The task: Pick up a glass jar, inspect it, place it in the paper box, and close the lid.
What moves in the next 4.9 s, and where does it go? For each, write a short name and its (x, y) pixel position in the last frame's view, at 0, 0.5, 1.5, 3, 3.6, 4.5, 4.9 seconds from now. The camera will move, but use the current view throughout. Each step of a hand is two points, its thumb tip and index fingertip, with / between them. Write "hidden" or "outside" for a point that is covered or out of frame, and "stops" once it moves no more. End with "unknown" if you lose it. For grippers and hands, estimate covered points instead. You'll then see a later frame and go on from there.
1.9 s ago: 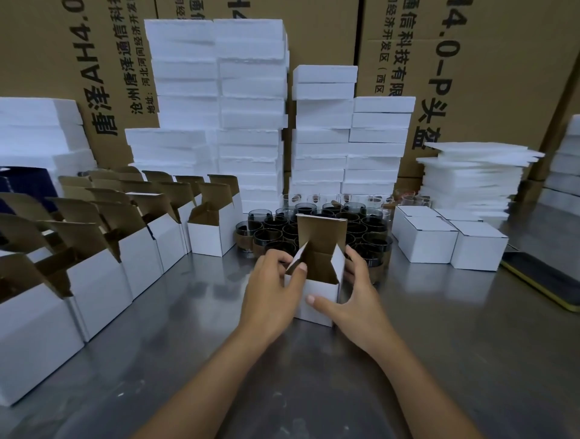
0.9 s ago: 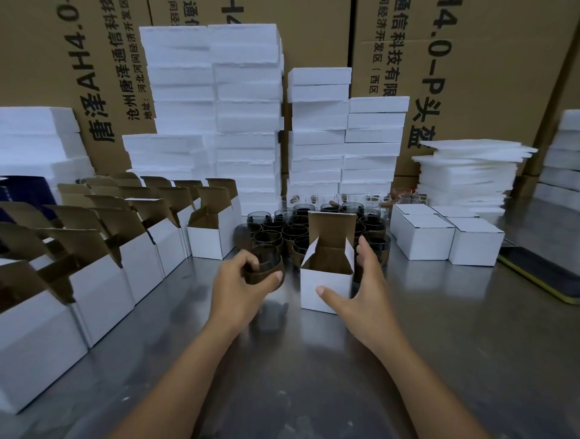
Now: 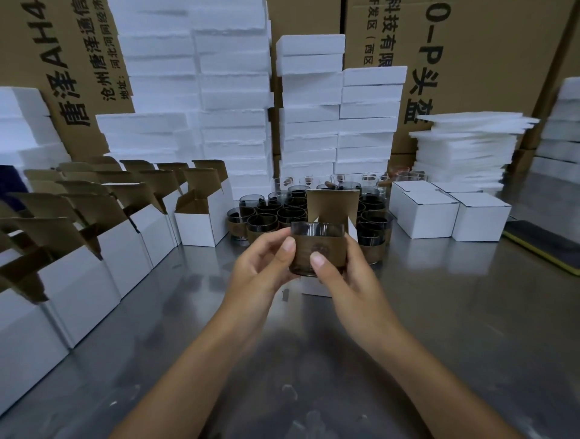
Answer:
white paper box: (328, 217) (328, 217) (328, 217) (328, 217) (328, 217) (334, 280) (340, 297)
glass jar with brown sleeve: (318, 248) (339, 243) (331, 250) (343, 253) (345, 248) (351, 231) (349, 235)
left hand: (294, 242)/(299, 233) (304, 249)/(317, 228) (299, 237)/(323, 227) (320, 264)/(325, 230) (321, 268)/(318, 232) (323, 274)/(327, 265) (327, 275)/(322, 275)
right hand: (310, 258)/(311, 227) (350, 231)/(317, 235) (299, 270)/(340, 211) (348, 228)/(318, 236) (339, 241)/(328, 223) (339, 240)/(355, 199) (327, 247)/(350, 201)

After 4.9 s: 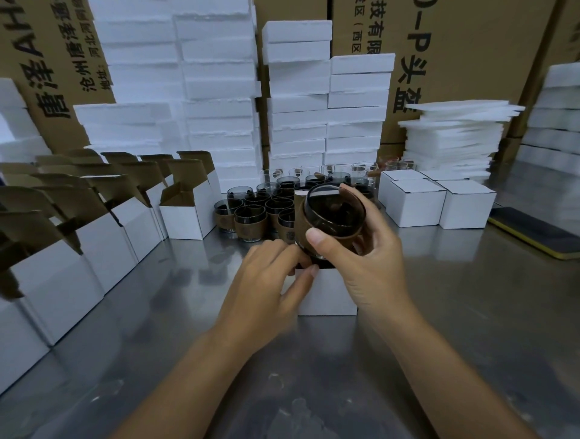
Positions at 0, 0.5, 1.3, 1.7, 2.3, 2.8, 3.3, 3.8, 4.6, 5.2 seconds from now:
white paper box: (326, 285) (322, 289) (319, 277) (318, 276) (320, 274) (319, 276) (311, 276) (308, 277) (315, 279) (482, 240)
glass jar with brown sleeve: (332, 222) (334, 223) (322, 249) (315, 255) hidden hidden hidden hidden hidden hidden
left hand: (313, 264)/(308, 264) (313, 264)/(300, 270) (314, 266)/(293, 266) (316, 265)/(309, 246) (296, 248)/(312, 252) (295, 247)/(303, 223) (302, 253)/(296, 237) (290, 253)/(289, 242) (300, 250)/(300, 260) (306, 255)/(309, 259)
right hand: (310, 234)/(333, 188) (306, 236)/(356, 176) (308, 252)/(313, 253) (339, 227)/(322, 214) (340, 241)/(342, 204) (344, 209)/(328, 234) (314, 239)/(323, 238) (331, 246)/(314, 240) (286, 284)/(329, 260) (477, 241)/(504, 235)

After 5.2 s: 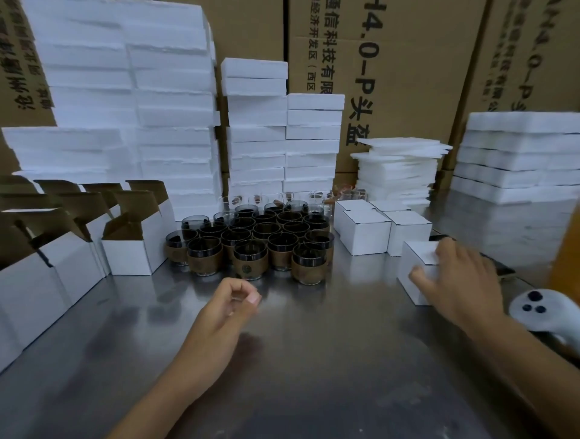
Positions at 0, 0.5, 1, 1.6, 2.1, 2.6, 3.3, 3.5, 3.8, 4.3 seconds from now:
white paper box: (420, 270) (414, 248) (426, 249) stops
white paper box: (133, 243) (133, 243) (133, 243) (133, 243) (135, 243) (172, 235) (242, 286) (242, 286) (237, 274) (237, 274)
glass jar with brown sleeve: (309, 263) (309, 263) (309, 263) (309, 263) (309, 263) (309, 263) (309, 263) (306, 271) (309, 282) (292, 286)
left hand: (256, 296)/(261, 298) (257, 296)/(262, 296) (259, 290)/(257, 295) (159, 261)/(160, 250) (133, 253)/(128, 236) (181, 241)/(178, 236) (255, 303)/(249, 289) (256, 298)/(245, 270) (274, 304)/(276, 314) (265, 294)/(278, 282)
right hand: (417, 270)/(438, 265) (408, 244)/(429, 234) (328, 253)/(328, 234) (290, 290)/(286, 291) (289, 292)/(284, 293) (293, 292)/(289, 291) (302, 290)/(309, 249) (302, 286)/(308, 261) (294, 280)/(321, 277) (281, 278)/(306, 246)

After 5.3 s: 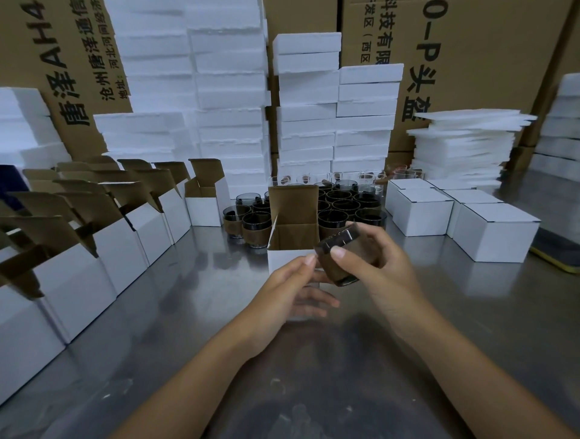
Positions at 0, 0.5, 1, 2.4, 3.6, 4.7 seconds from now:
white paper box: (293, 241) (293, 241) (293, 241) (293, 241) (298, 258) (332, 284)
glass jar with brown sleeve: (348, 255) (336, 263) (332, 261) (345, 250) (351, 235) (338, 241)
left hand: (316, 260)/(336, 263) (308, 247)/(344, 251) (306, 246)/(338, 247) (321, 269)/(335, 253) (297, 258)/(294, 250) (330, 280)/(319, 273)
right hand: (328, 250)/(342, 224) (308, 276)/(337, 222) (303, 281)/(329, 220) (356, 230)/(330, 241) (335, 254)/(356, 210) (322, 256)/(336, 249)

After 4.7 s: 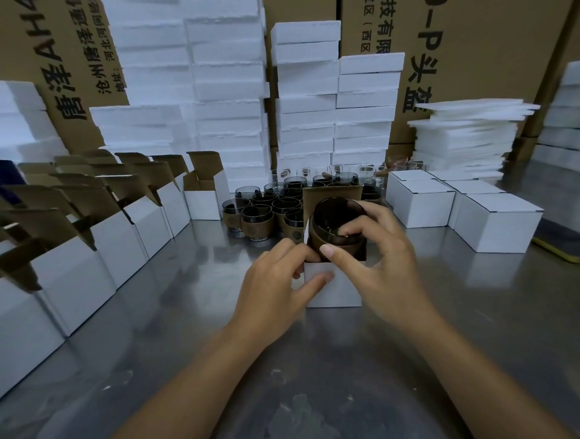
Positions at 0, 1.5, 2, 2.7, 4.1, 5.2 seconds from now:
white paper box: (333, 274) (332, 276) (329, 277) (328, 277) (333, 273) (440, 218)
left hand: (330, 271)/(319, 264) (305, 240)/(322, 250) (295, 234)/(314, 237) (318, 248)/(312, 241) (301, 240)/(316, 226) (294, 240)/(307, 238)
right hand: (322, 246)/(336, 239) (337, 243)/(347, 205) (356, 216)/(340, 237) (324, 253)/(327, 239) (312, 273)/(319, 244) (465, 227)/(444, 195)

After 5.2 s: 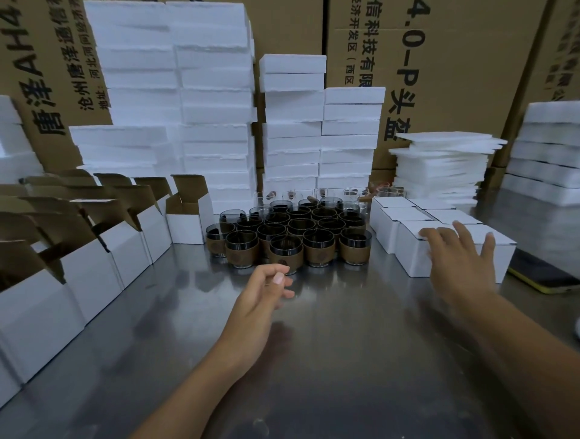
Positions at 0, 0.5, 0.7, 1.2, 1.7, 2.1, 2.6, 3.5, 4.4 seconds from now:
white paper box: (189, 216) (189, 216) (189, 216) (189, 216) (191, 221) (180, 204) (273, 269) (272, 270) (290, 270)
glass jar with brown sleeve: (319, 247) (319, 247) (319, 247) (319, 247) (319, 247) (319, 247) (319, 247) (319, 247) (341, 261)
left hand: (279, 276)/(292, 271) (284, 281)/(289, 275) (257, 268)/(260, 260) (184, 225)/(180, 206) (193, 223)/(190, 222) (189, 215)/(185, 209) (291, 271)/(282, 265) (268, 259)/(239, 243) (292, 281)/(271, 229)
right hand: (445, 258)/(425, 226) (331, 272)/(321, 249) (335, 287)/(323, 274) (321, 287)/(315, 285) (322, 288)/(317, 285) (329, 283)/(324, 282) (328, 281)/(323, 277) (323, 266)/(327, 227) (321, 264)/(347, 244)

